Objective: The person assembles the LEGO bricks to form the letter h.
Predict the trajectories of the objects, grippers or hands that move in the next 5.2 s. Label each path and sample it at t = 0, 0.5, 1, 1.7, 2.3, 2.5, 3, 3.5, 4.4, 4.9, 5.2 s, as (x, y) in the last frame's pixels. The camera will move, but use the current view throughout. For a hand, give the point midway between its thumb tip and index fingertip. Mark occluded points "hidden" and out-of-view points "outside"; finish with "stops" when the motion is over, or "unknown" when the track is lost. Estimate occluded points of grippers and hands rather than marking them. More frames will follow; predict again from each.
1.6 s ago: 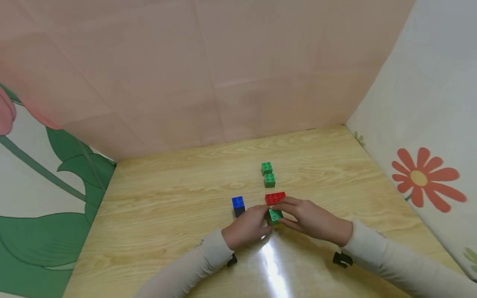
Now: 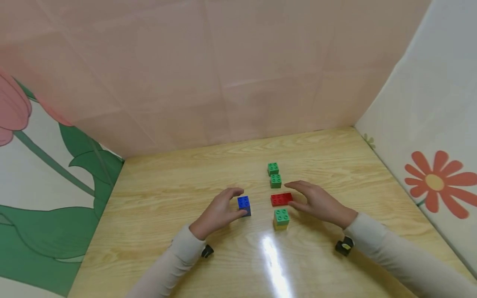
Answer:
blue LEGO block: (244, 205) (244, 206) (244, 205) (248, 209) (255, 216) (256, 216) (258, 217) (260, 219) (263, 224) stops
flat red LEGO plate: (282, 199) (282, 199) (281, 199) (281, 196) (273, 203) (273, 204) (272, 205) (271, 207) (269, 211) stops
left hand: (254, 201) (252, 204) (252, 205) (256, 209) (264, 216) (264, 217) (266, 219) (268, 220) stops
right hand: (296, 195) (296, 197) (296, 199) (297, 197) (290, 204) (290, 205) (288, 206) (287, 208) (285, 213) stops

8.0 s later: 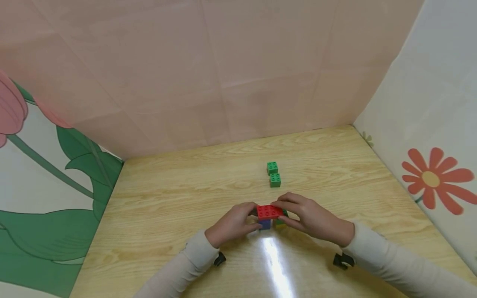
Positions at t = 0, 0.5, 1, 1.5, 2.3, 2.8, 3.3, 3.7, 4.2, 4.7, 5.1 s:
right hand: (285, 214) (286, 215) (286, 215) (285, 215) (285, 215) (284, 215) (285, 216) (284, 216) (284, 216) (287, 197) (289, 180)

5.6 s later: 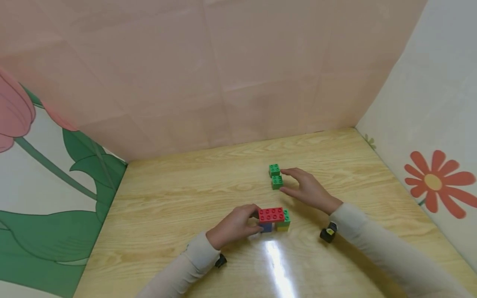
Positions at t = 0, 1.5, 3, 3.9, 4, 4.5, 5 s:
green square LEGO brick: (277, 182) (275, 184) (267, 203) (266, 208) stops
right hand: (290, 181) (288, 183) (281, 203) (279, 208) stops

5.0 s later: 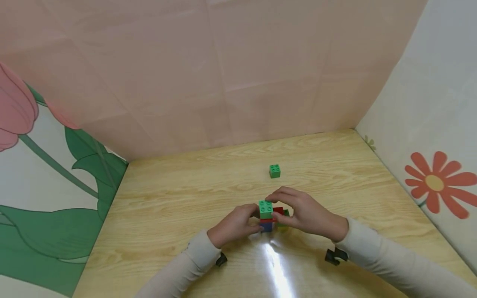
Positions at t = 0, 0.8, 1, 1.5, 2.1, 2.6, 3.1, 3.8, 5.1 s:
right hand: (278, 210) (278, 210) (277, 210) (277, 210) (278, 211) (278, 212) (278, 212) (280, 198) (283, 168)

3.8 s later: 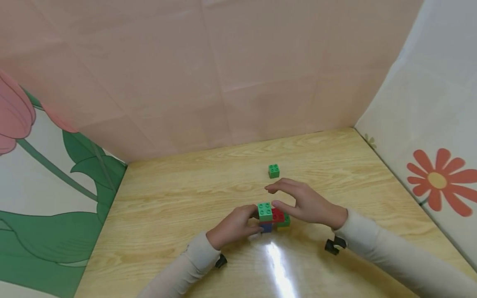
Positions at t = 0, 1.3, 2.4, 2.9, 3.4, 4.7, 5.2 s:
green square LEGO brick: (274, 171) (274, 171) (274, 171) (275, 174) (273, 177) (266, 204) (268, 206)
right hand: (279, 198) (281, 168) (286, 169) (287, 172) (286, 177) (279, 202) (278, 204)

